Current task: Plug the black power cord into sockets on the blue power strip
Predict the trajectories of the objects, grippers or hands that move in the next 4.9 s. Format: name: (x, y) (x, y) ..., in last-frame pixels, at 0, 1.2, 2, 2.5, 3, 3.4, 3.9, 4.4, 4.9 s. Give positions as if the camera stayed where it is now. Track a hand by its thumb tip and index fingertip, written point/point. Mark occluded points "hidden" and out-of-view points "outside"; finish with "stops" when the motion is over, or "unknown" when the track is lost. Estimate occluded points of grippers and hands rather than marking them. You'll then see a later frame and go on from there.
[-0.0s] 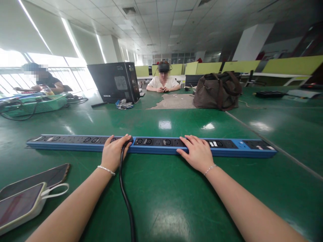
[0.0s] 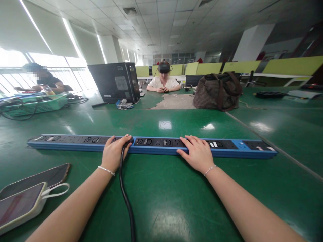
black power cord: (123, 188) (145, 184) (153, 186) (153, 188) (154, 186) (154, 185) (153, 184) (154, 184) (155, 187)
left hand: (130, 144)/(131, 138) (157, 140)/(156, 135) (161, 143)/(162, 137) (158, 145)/(161, 139) (153, 147)/(158, 137) (153, 146)/(153, 139) stops
right hand: (179, 150)/(181, 139) (179, 150)/(181, 139) (178, 150)/(181, 139) (179, 150)/(181, 139) (177, 151)/(175, 139) (156, 147)/(154, 140) (158, 147)/(155, 140) (159, 145)/(155, 138) (159, 145)/(155, 139)

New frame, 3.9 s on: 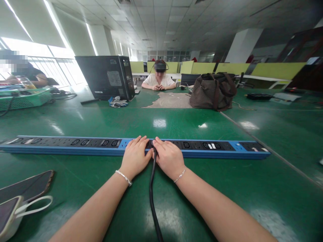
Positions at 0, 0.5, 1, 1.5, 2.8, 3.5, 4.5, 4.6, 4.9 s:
black power cord: (151, 190) (152, 191) (153, 193) (172, 185) (212, 198) (206, 193) (206, 194) (207, 195) (207, 198)
right hand: (155, 150)/(152, 142) (156, 148)/(152, 139) (156, 147)/(152, 140) (173, 133)/(172, 124) (199, 147)/(194, 138) stops

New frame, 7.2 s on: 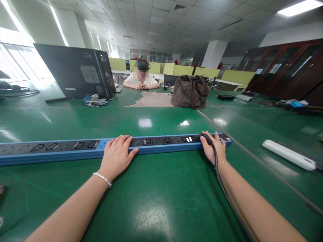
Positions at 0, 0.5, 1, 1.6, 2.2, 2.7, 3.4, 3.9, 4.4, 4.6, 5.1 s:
black power cord: (223, 187) (223, 186) (225, 183) (235, 184) (234, 186) (236, 187) (250, 187) (229, 186) (229, 187) (227, 188) (227, 189)
right hand: (202, 137)/(201, 133) (202, 138)/(202, 133) (210, 133)/(207, 130) (214, 133)/(210, 131) (211, 136)/(209, 133) (211, 137)/(210, 133) (232, 134)/(226, 134) (207, 134)/(205, 131) (204, 135)/(203, 132) (202, 137)/(201, 133) (202, 138)/(202, 133)

